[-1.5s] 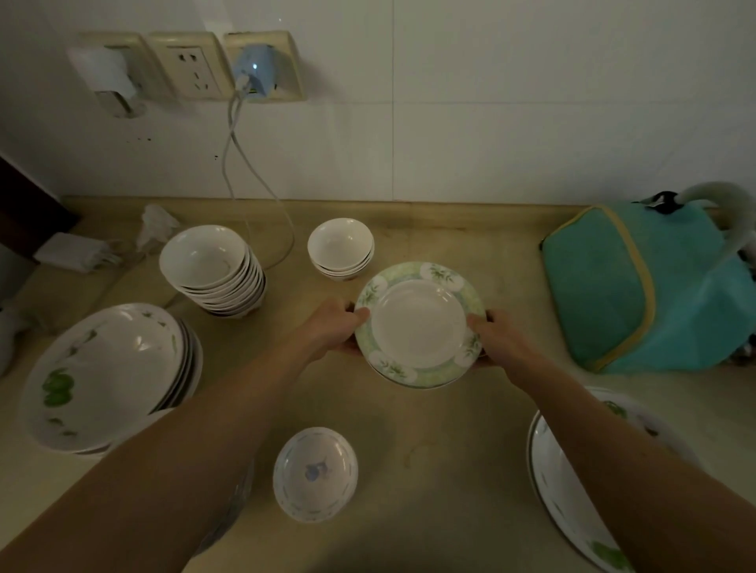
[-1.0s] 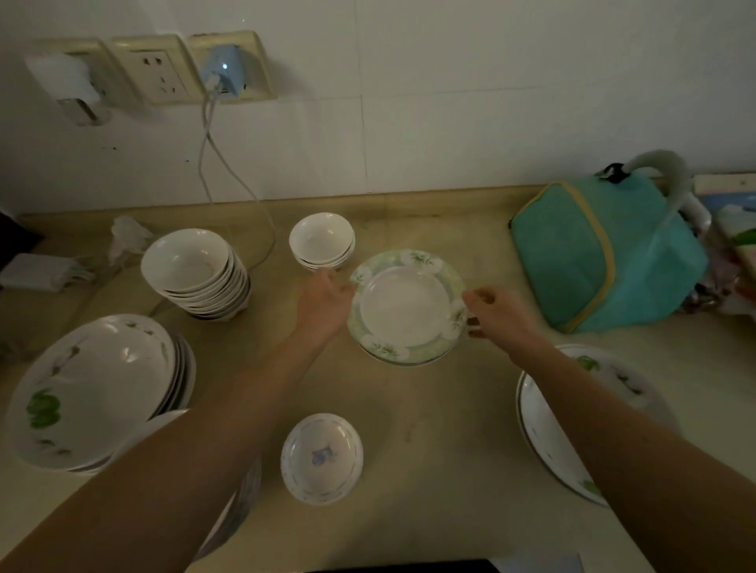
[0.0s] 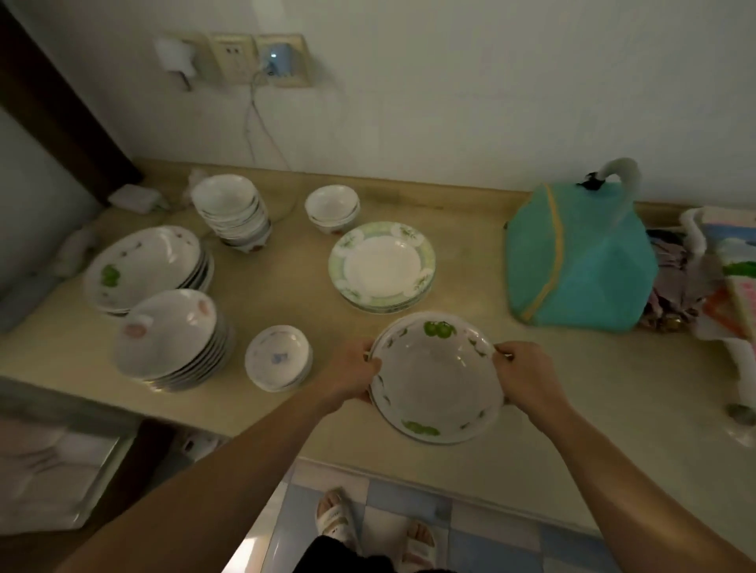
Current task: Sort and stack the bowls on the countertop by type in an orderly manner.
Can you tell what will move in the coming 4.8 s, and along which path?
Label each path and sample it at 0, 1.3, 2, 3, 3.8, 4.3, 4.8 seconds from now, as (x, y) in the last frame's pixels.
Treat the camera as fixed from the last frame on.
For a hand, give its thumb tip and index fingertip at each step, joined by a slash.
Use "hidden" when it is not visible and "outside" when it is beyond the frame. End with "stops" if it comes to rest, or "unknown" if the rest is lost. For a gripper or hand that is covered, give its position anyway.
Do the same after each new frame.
large white bowl with green motif: (436, 377) (381, 357) stops
stack of large white bowls with green motif: (147, 271) (147, 271) (151, 273) (88, 194) (352, 223) (388, 326) (388, 352)
left hand: (377, 360)/(391, 354) (73, 236)/(87, 243) (102, 263)/(121, 269) (18, 173)/(27, 186) (287, 188)/(292, 201) (333, 297)/(338, 296) (343, 315)/(341, 321)
right hand: (496, 356)/(481, 365) (196, 233)/(200, 248) (185, 256)/(192, 260) (142, 163)/(148, 169) (410, 209)/(397, 228) (460, 303)/(447, 330) (454, 332)/(442, 352)

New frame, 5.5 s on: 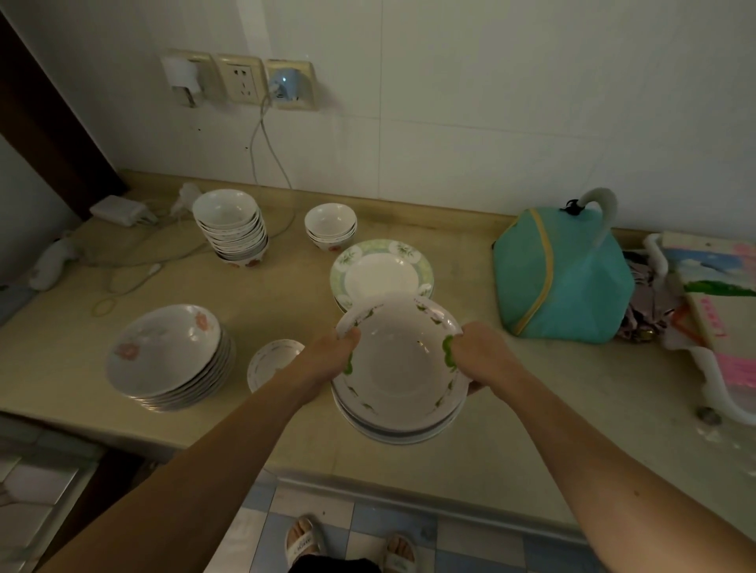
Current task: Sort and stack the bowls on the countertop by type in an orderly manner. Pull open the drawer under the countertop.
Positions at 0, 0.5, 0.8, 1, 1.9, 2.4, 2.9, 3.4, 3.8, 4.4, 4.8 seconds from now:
drawer with wire rack: hidden hidden hidden hidden (426, 505) (426, 505) (418, 501) (472, 520) (449, 541) (434, 572) outside
left hand: (358, 325)/(360, 338) (345, 319)/(357, 324) (336, 340)/(354, 334) (335, 342)/(351, 336) (322, 459)/(316, 421) (354, 471)/(331, 414) (357, 467)/(332, 411) (358, 470)/(334, 412) (343, 480)/(328, 432) (339, 493)/(332, 445) (340, 496)/(332, 442)
right hand: (460, 346)/(452, 354) (457, 337)/(443, 355) (465, 350)/(438, 353) (462, 351)/(436, 353) (464, 545)/(447, 540) (457, 499)/(442, 493) (478, 504)/(459, 485) (468, 560)/(458, 551) outside outside outside

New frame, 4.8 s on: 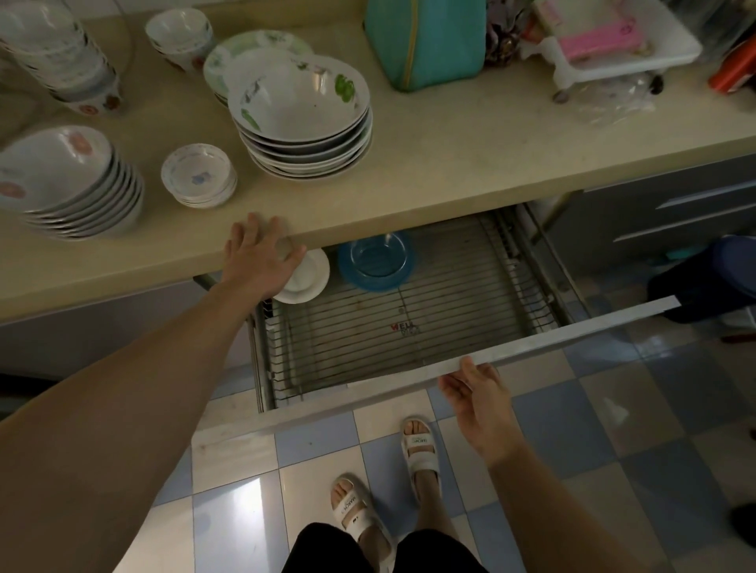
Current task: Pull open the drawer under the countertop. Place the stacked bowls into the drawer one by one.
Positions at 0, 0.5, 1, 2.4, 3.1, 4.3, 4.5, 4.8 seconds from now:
stack of large white bowls with green motif: (300, 107) (300, 107) (300, 107) (326, 113) (459, 208) (490, 253) (482, 255) (477, 258)
drawer with wire rack: (408, 321) (406, 319) (427, 307) stops
left hand: (302, 246)/(278, 219) (300, 250)/(281, 223) (272, 203)/(262, 208) (257, 96)/(281, 87) (370, 169)/(389, 201) (432, 247)/(452, 258) (426, 245)/(445, 257) (424, 255)/(441, 258)
right hand: (462, 362)/(457, 357) (479, 353)/(480, 353) (402, 137)/(405, 145) (369, 85)/(357, 93) (511, 162)/(494, 178) (509, 234)/(508, 242) (503, 232)/(499, 240) (499, 237)/(499, 246)

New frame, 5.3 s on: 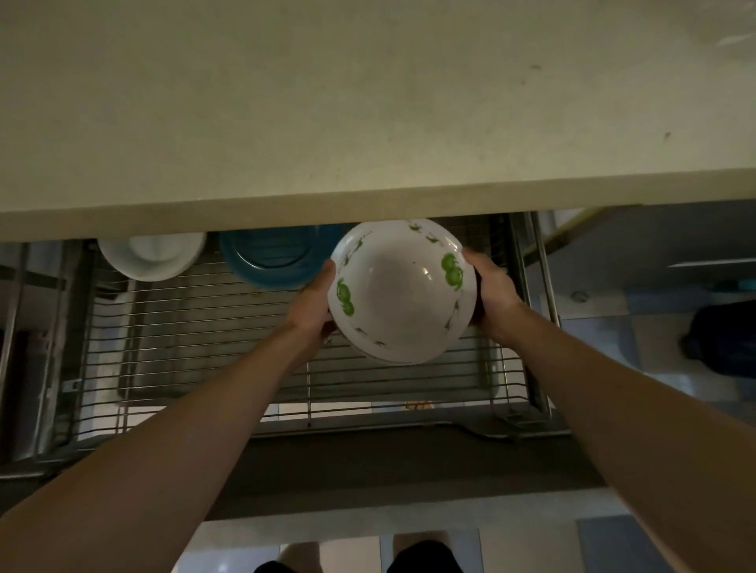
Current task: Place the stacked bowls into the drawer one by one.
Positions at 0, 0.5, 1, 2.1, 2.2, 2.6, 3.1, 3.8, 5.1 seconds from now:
stack of large white bowls with green motif: (402, 291) (404, 294) (422, 256) (443, 233) (452, 231) (455, 234) (448, 234) stops
left hand: (332, 263)/(358, 282) (343, 302)/(353, 298) (364, 248)/(374, 254) (401, 247)/(399, 231) (408, 243)/(404, 227) (408, 231)/(406, 228) (297, 318)/(299, 322) outside outside
right hand: (460, 252)/(444, 268) (466, 273)/(456, 287) (489, 231)/(472, 253) (482, 244)/(475, 239) (485, 240)/(481, 235) (480, 243)/(474, 250) (369, 313)/(381, 311) outside outside

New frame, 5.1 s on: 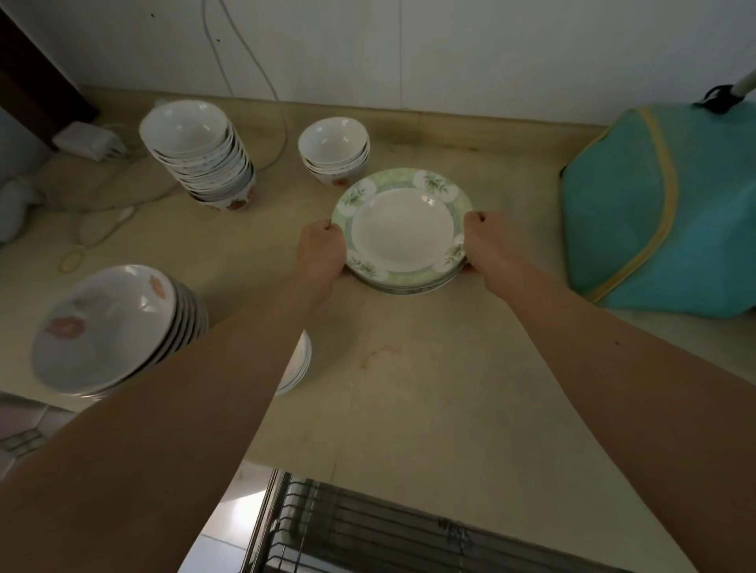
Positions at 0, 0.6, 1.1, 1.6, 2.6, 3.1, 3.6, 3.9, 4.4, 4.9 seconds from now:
stack of green-rimmed plates: (403, 229) (444, 302) (461, 389) outside outside outside outside outside outside outside
left hand: (332, 235)/(354, 236) (363, 301)/(373, 301) (348, 376)/(372, 349) outside outside (494, 568)/(495, 530) (487, 560)/(488, 521) outside/(524, 532) (536, 570)/(529, 547) outside/(551, 544)
right hand: (473, 218)/(454, 236) (523, 286)/(514, 298) (593, 405)/(553, 408) outside outside outside/(575, 555) outside/(589, 558) outside outside/(636, 571) outside

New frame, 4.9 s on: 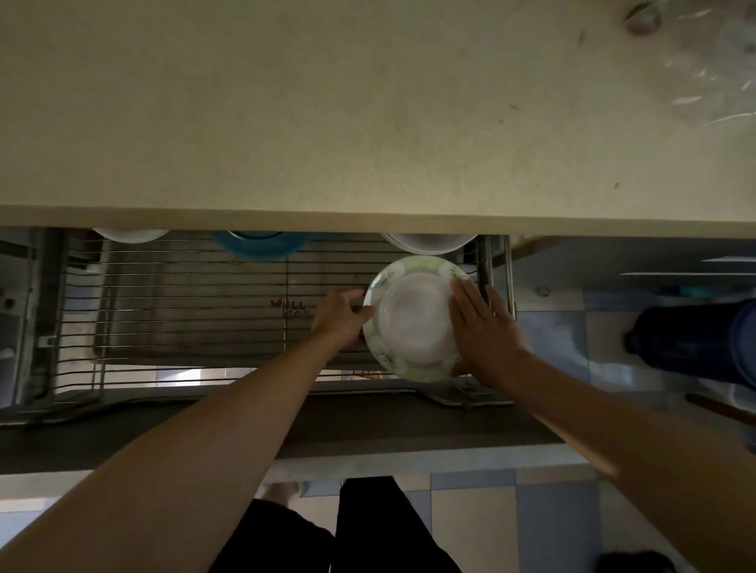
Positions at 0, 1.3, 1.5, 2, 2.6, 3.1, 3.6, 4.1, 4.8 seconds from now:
stack of small white dishes with blue motif: outside outside outside outside outside (107, 348) (290, 329) (334, 263) (349, 246)
left hand: (374, 308)/(366, 289) outside outside outside outside (19, 366)/(73, 321) (261, 339)/(278, 309) (311, 282)/(312, 261) (337, 267)/(333, 251)
right hand: (450, 365)/(455, 286) outside outside outside outside (143, 387)/(150, 360) (311, 353)/(322, 347) (397, 352)/(420, 334) (385, 354)/(396, 337)

